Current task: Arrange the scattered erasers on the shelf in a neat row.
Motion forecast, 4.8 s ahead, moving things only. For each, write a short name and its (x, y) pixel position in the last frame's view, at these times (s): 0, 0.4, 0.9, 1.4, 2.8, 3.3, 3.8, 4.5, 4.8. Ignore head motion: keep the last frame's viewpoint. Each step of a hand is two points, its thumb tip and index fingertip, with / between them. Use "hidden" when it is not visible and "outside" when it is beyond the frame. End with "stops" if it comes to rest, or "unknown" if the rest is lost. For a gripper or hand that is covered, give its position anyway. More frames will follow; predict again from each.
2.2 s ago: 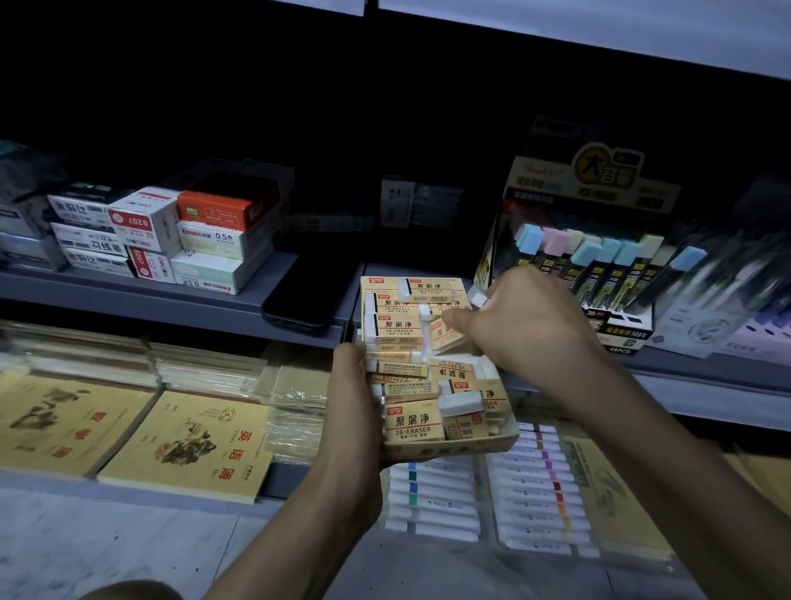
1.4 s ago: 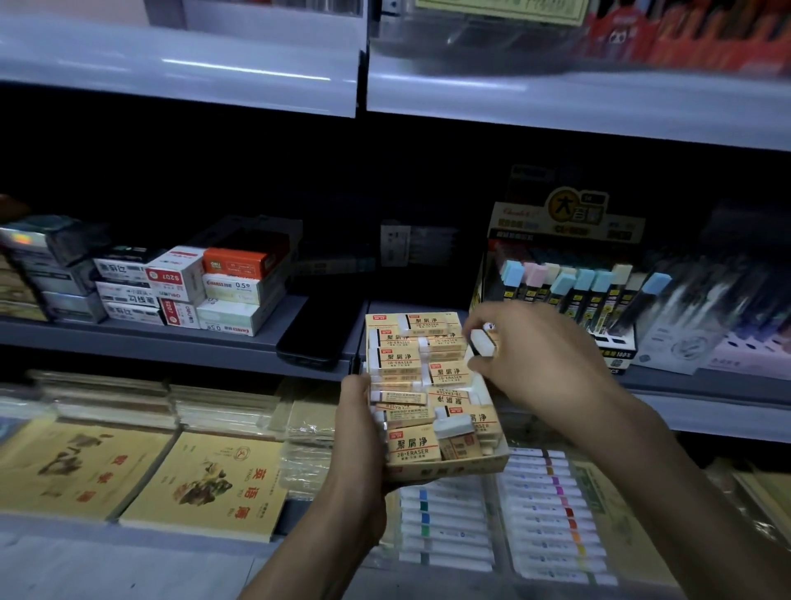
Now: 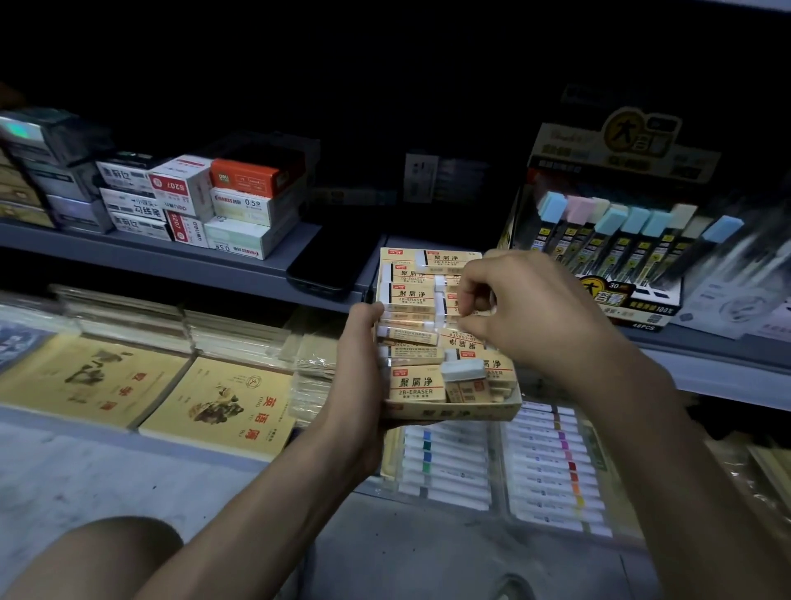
white eraser in yellow sleeve: (407, 334) (407, 336) (406, 335) (406, 337) (425, 311) (403, 308) (420, 295) (438, 309) (453, 311)
left hand: (388, 302)/(440, 336) (390, 305)/(447, 337) (383, 303)/(438, 332) (374, 306)/(431, 330) (373, 302)/(433, 328) (371, 301)/(428, 330) (373, 299)/(429, 335) (375, 304)/(441, 318) (376, 303)/(440, 315)
right hand: (460, 325)/(467, 316) (441, 268)/(444, 235) (459, 323)/(456, 281) (414, 326)/(422, 321) (395, 339)/(408, 339) (395, 344)/(389, 345) (396, 321)/(381, 321) (426, 319)/(418, 302) (421, 316)/(419, 314)

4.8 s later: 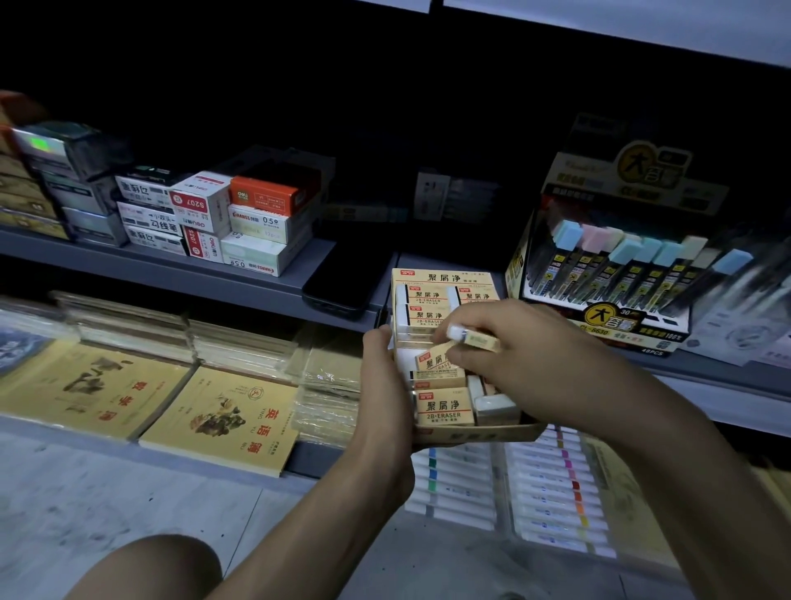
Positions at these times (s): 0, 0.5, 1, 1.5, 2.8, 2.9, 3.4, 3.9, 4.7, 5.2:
white eraser in yellow sleeve: (473, 338) (485, 330) (463, 336) (448, 329) (425, 348) (424, 347) (431, 347) (429, 348) hidden hidden
white eraser in yellow sleeve: (497, 409) (499, 410) (498, 412) (496, 411) (497, 406) (496, 406) (502, 410) (504, 335) (426, 343) (429, 342)
left hand: (395, 327)/(458, 339) (394, 328)/(456, 345) (394, 328)/(456, 347) (393, 328)/(452, 350) (395, 325)/(458, 347) (404, 326)/(459, 348) (429, 356)/(456, 358) (404, 321)/(462, 346) (406, 317)/(465, 354) (411, 322)/(462, 347)
right hand: (442, 342)/(438, 339) (452, 367)/(455, 356) (429, 361)/(446, 348) (425, 364)/(430, 329) (434, 367)/(442, 349) (439, 360)/(438, 345) (486, 418)/(484, 397) (513, 300)/(505, 304) (410, 336)/(410, 326) (489, 374)/(495, 356)

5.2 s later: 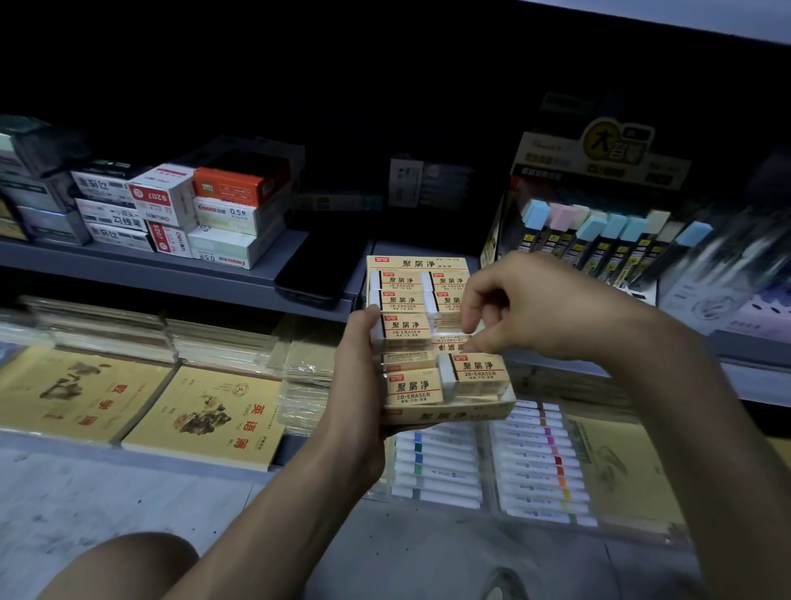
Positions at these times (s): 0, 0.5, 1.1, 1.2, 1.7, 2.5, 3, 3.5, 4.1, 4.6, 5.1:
white eraser in yellow sleeve: (475, 369) (475, 369) (472, 373) (472, 365) (462, 332) (461, 329) (456, 328) hidden hidden hidden hidden
white eraser in yellow sleeve: (407, 359) (406, 359) (406, 359) (406, 359) (407, 354) (406, 354) (406, 353) (407, 354) (475, 322) (462, 329) hidden
right hand: (462, 355)/(467, 337) (454, 351)/(477, 337) (459, 391)/(456, 360) (460, 379)/(457, 356) (458, 338)/(443, 318) (450, 328)/(450, 320) (427, 327)/(453, 340) (408, 339)/(447, 356) (486, 291)/(514, 321) (455, 318)/(490, 321) (423, 354)/(446, 353)

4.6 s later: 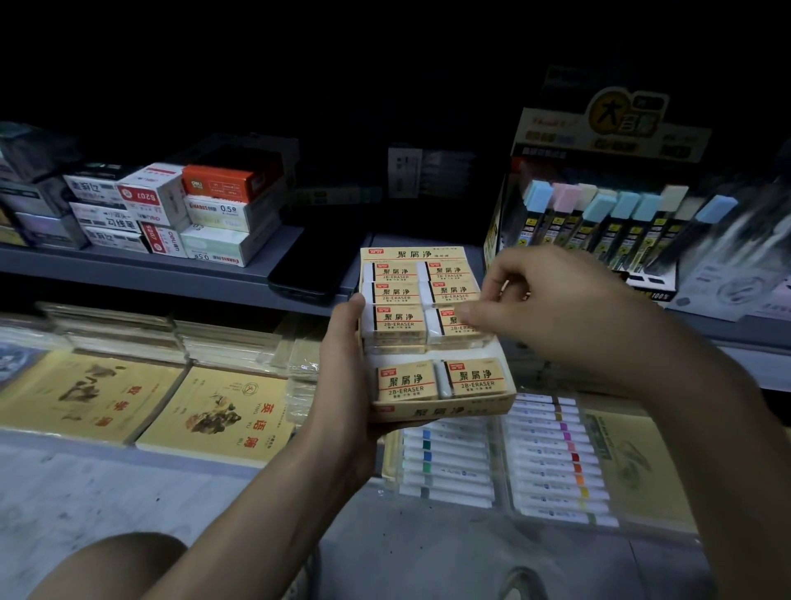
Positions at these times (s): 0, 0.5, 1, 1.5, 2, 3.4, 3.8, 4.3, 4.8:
white eraser in yellow sleeve: (395, 319) (395, 321) (378, 317) (386, 320) (387, 322) (395, 316) stops
white eraser in yellow sleeve: hidden hidden (422, 318) (396, 357) (396, 360) (401, 352) stops
white eraser in yellow sleeve: hidden hidden (401, 381) (402, 390) (404, 393) (411, 383) (410, 384) (406, 384) (471, 291)
left hand: (367, 299)/(428, 313) (365, 299)/(431, 316) (357, 293)/(436, 317) (352, 295)/(430, 319) stops
right hand: (450, 310)/(488, 311) (413, 349)/(438, 347) (422, 328)/(428, 307) (387, 341)/(398, 339) (387, 349)/(414, 340) (427, 351)/(431, 373) (424, 364)/(437, 381) (405, 376)/(416, 364) (482, 289)/(498, 285)

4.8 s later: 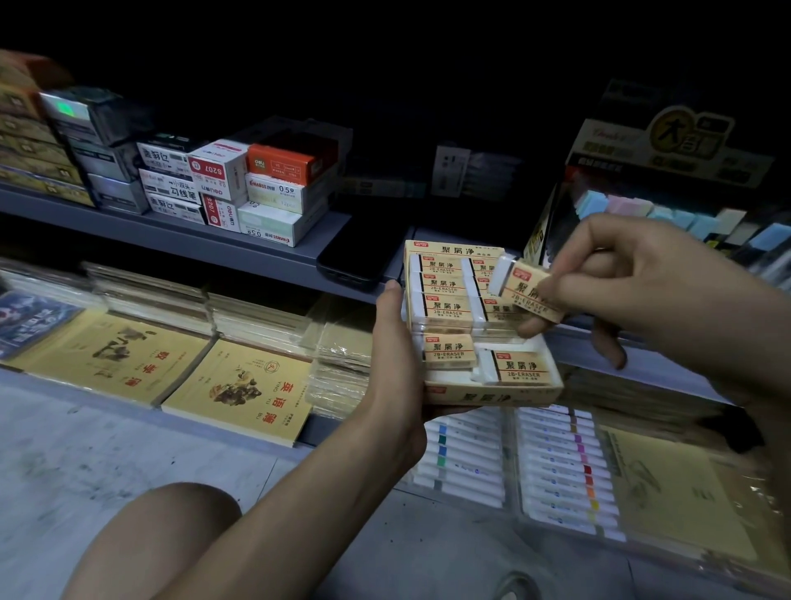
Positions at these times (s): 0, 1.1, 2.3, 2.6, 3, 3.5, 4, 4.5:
white eraser in yellow sleeve: (528, 291) (527, 314) (458, 321) (445, 339) (444, 343) (444, 345) (445, 344) hidden
white eraser in yellow sleeve: (517, 367) (520, 368) (515, 372) (514, 371) (513, 369) (512, 367) (513, 354) (450, 345)
right hand: (540, 290)/(556, 288) (502, 307)/(506, 299) (482, 307)/(465, 291) (455, 352)/(457, 315) (447, 352)/(460, 348) (496, 376)/(494, 352) (500, 359)/(512, 337) (442, 338)/(438, 325)

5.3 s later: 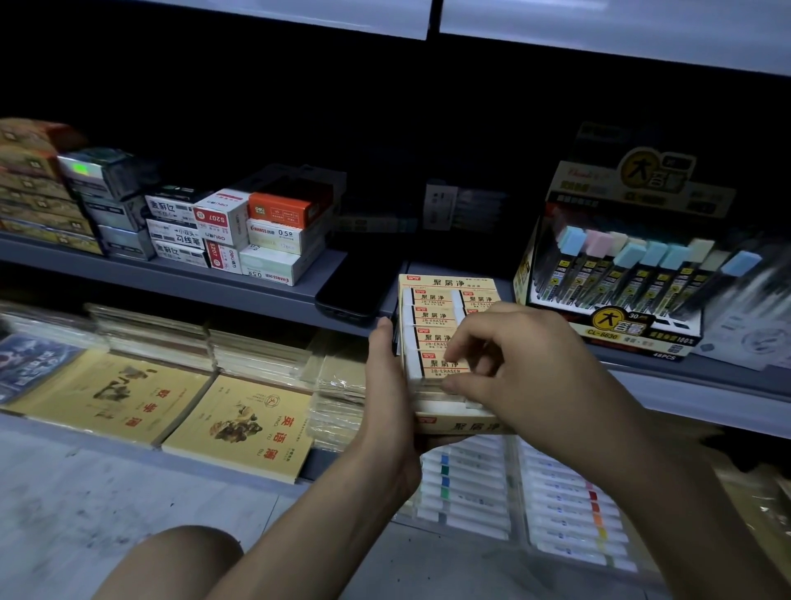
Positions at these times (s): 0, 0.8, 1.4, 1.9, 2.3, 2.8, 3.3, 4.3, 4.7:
yellow cardboard eraser display box: (461, 355) (464, 356) (462, 353) (459, 354) (458, 353) (463, 352) (469, 343) (457, 285) (461, 286)
white eraser in yellow sleeve: (431, 338) (435, 338) (432, 335) (431, 334) (430, 335) (432, 332) (440, 327) (436, 282) (438, 284)
white eraser in yellow sleeve: hidden hidden (486, 338) (483, 337) (483, 337) (492, 335) (497, 332) (481, 288) (484, 291)
white eraser in yellow sleeve: (436, 364) (440, 365) (436, 361) (432, 360) (431, 360) (433, 358) (441, 354) (432, 297) (434, 299)
white eraser in yellow sleeve: hidden hidden (498, 390) (492, 386) (491, 374) (494, 374) (495, 369) (477, 305) (478, 307)
left hand: (391, 324)/(464, 341) (388, 323)/(474, 347) (389, 322)/(461, 343) (388, 319)/(461, 340) (387, 319)/(458, 340) (407, 322)/(455, 345) (444, 340)/(448, 352) (423, 320)/(412, 296) (427, 335)/(412, 294)
right hand: (438, 385)/(445, 366) (453, 402)/(495, 368) (473, 371)/(510, 353) (472, 357)/(503, 338) (482, 396)/(510, 358) (498, 404)/(523, 398) (482, 409)/(528, 417) (482, 316)/(485, 315) (482, 318)/(483, 314)

